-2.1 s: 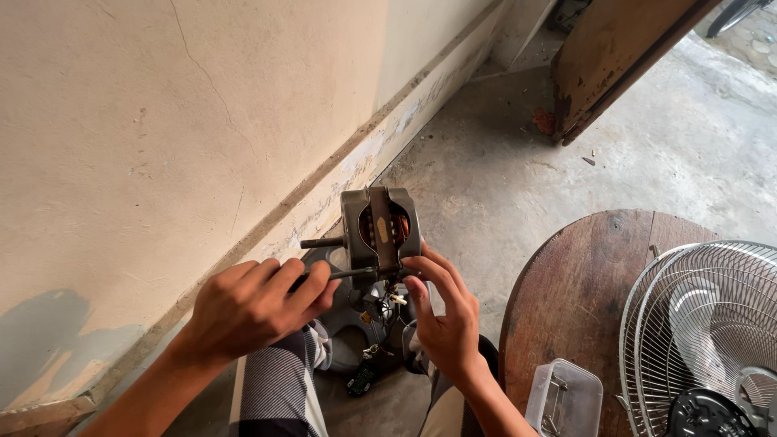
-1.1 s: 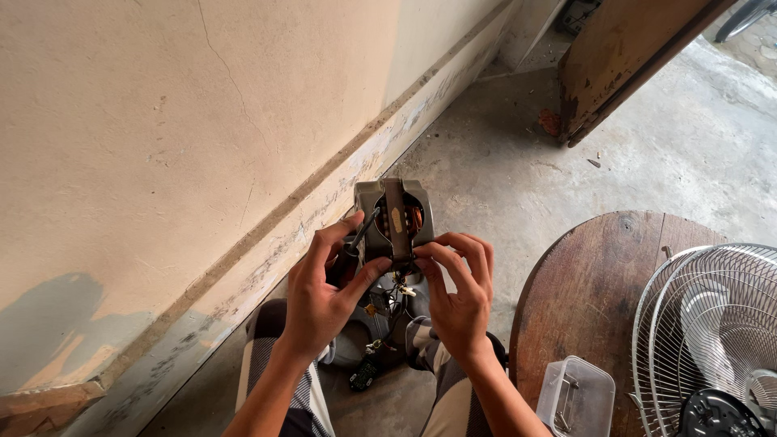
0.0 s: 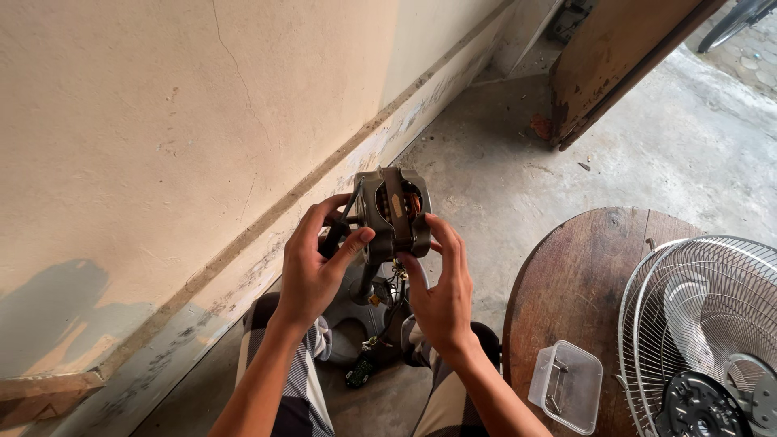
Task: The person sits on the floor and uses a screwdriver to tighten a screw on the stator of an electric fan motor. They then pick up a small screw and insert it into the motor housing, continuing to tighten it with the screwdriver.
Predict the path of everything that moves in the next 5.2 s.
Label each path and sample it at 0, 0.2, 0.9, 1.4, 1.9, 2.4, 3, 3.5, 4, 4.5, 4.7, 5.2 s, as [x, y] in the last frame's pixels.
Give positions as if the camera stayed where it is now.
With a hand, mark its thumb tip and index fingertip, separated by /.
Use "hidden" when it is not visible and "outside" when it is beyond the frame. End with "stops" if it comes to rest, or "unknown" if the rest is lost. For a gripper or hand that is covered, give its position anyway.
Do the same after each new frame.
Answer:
black-handled screwdriver: [341, 222] [329, 213] [333, 241] [331, 229] [363, 193] [363, 207] [366, 225] [374, 237] [366, 249] [447, 313] [487, 339] [533, 370]
fan motor on pedestal stand: [392, 212] [392, 212] [397, 215] [399, 210] [409, 205] [413, 203] [411, 200] [405, 190] [406, 194] [456, 220] stops
left hand: [373, 234]/[353, 198] [358, 228]/[342, 202] [361, 250]/[353, 234] [354, 232]/[349, 234] [385, 200]/[382, 171] [388, 217]/[379, 189] [392, 231]/[382, 207] [393, 244]/[388, 220] [382, 253]/[379, 234] [464, 321]/[458, 303] [506, 348]/[499, 329] [550, 384]/[542, 363]
right hand: [403, 254]/[432, 215] [412, 251]/[433, 214] [438, 241]/[447, 203] [415, 254]/[449, 209] [441, 244]/[459, 210] [452, 231]/[463, 205] [429, 257]/[437, 220] [421, 253]/[422, 214] [429, 265]/[429, 228] [503, 321]/[505, 288] [554, 350]/[556, 322] [580, 378]/[577, 358]

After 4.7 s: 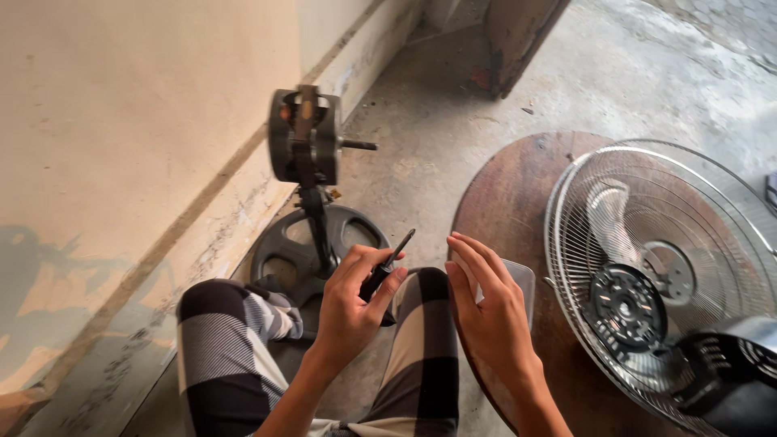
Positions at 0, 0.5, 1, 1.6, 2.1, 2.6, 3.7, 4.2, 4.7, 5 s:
black-handled screwdriver: [385, 266] [447, 294] [455, 295] [452, 294] [433, 287] [372, 301] [283, 293] [288, 290] [292, 295] [293, 295]
long silver screw: hidden hidden hidden hidden hidden [397, 302] [323, 301] [325, 301] [330, 300] [331, 298]
left hand: [403, 270]/[397, 255] [463, 304]/[457, 287] [475, 307]/[465, 285] [472, 307]/[461, 283] [454, 299]/[445, 283] [395, 312]/[392, 296] [308, 297]/[306, 290] [310, 297]/[312, 285] [313, 300]/[313, 295] [316, 298]/[314, 292]
right hand: [450, 265]/[452, 239] [493, 295]/[490, 277] [501, 311]/[484, 285] [493, 308]/[484, 296] [488, 304]/[494, 296] [405, 316]/[406, 301] [333, 318]/[332, 296] [337, 309]/[336, 296] stops

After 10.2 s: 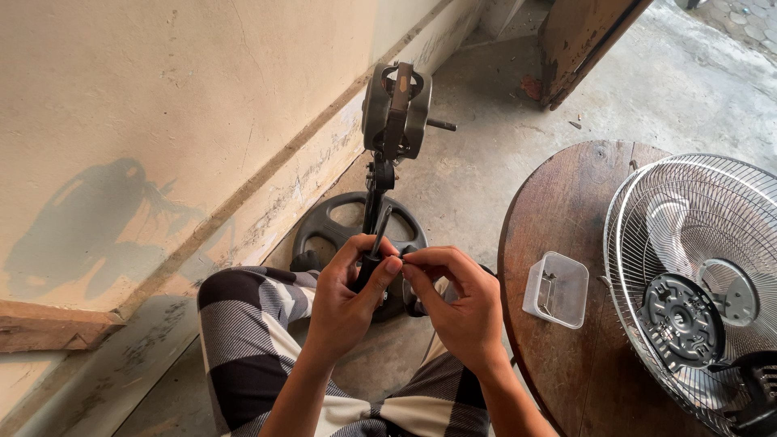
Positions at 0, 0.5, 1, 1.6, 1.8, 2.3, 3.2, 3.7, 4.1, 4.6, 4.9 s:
black-handled screwdriver: [371, 257] [370, 260] [369, 265] [369, 272] [367, 272] [355, 273] [372, 255] [359, 252] [354, 250] [360, 251] [361, 252]
long silver screw: [403, 260] [399, 261] [393, 268] [389, 270] [388, 270] [387, 269] [388, 269] [384, 269] [381, 264] [391, 264] [397, 264]
left hand: [395, 263]/[393, 255] [392, 272]/[393, 255] [392, 278]/[391, 254] [388, 280]/[384, 259] [389, 283]/[385, 261] [377, 279]/[372, 266] [365, 274]/[384, 257] [372, 271]/[370, 263] [365, 263]/[364, 264] [383, 273]/[374, 264] [386, 274]/[377, 263]
right hand: [407, 272]/[408, 257] [409, 273]/[410, 257] [406, 279]/[405, 263] [389, 278]/[392, 255] [396, 268]/[391, 254] [402, 274]/[394, 260] [404, 271]/[399, 259] [396, 278]/[391, 263] [396, 279]/[396, 261] [391, 274]/[386, 257] [388, 279]/[388, 260]

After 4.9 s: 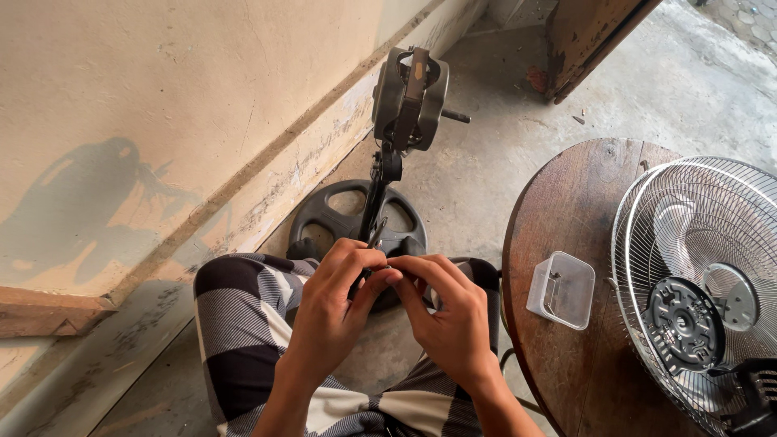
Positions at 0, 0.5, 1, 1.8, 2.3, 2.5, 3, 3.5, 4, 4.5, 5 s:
black-handled screwdriver: [369, 249] [380, 260] [365, 271] [353, 276] [348, 267] [342, 261] [351, 249] [321, 220] [315, 160] [342, 117] [342, 112]
long silver screw: [405, 264] [414, 264] [414, 266] [419, 262] [415, 263] [412, 262] [410, 265] [436, 233] [446, 182] [443, 140] [435, 139]
small metal nut: hidden hidden hidden [408, 270] [400, 272] [395, 268] [398, 263] [365, 232] hidden hidden hidden
left hand: [394, 274]/[385, 262] [414, 302]/[398, 270] [408, 290]/[399, 269] [406, 278]/[392, 264] [401, 280]/[390, 265] [394, 275]/[384, 260] [397, 271]/[391, 256] [366, 239]/[351, 238] [356, 170]/[350, 163] [375, 130]/[381, 112] [384, 129]/[384, 114]
right hand: [395, 278]/[396, 259] [418, 276]/[411, 266] [418, 273]/[413, 273] [427, 267]/[418, 263] [420, 267]/[414, 261] [416, 264]/[411, 258] [410, 273]/[411, 258] [433, 237]/[435, 230] [445, 188]/[455, 166] [446, 148]/[457, 131] [445, 146]/[451, 128]

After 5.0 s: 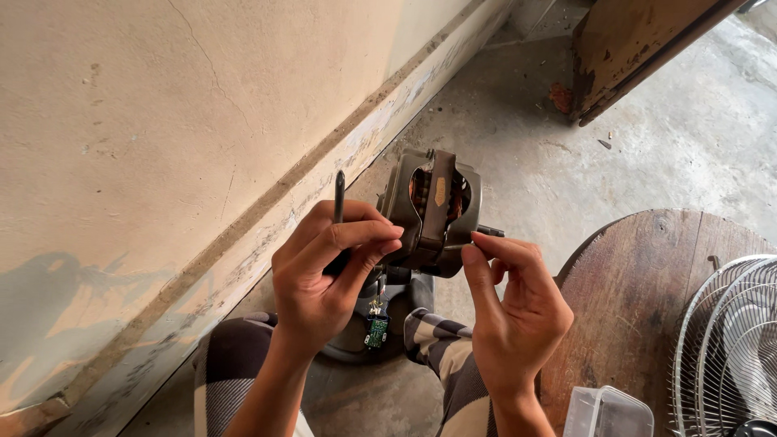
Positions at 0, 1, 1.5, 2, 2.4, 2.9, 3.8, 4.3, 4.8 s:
black-handled screwdriver: [338, 225] [347, 247] [346, 247] [346, 248] [348, 249] [347, 250] [360, 259] [345, 251] [340, 240]
left hand: [392, 242]/[393, 230] [397, 249]/[395, 242] [398, 249]/[393, 242] [400, 251]/[393, 247] [400, 255]/[396, 248] [401, 251]/[396, 234] [408, 252]/[414, 228] [407, 249]/[402, 232] [407, 250]/[401, 233]
right hand: [470, 255]/[479, 235] [450, 258]/[464, 242] [450, 256]/[464, 245] [435, 266]/[452, 247] [442, 262]/[454, 246] [439, 264]/[457, 243] [441, 263]/[453, 248] stops

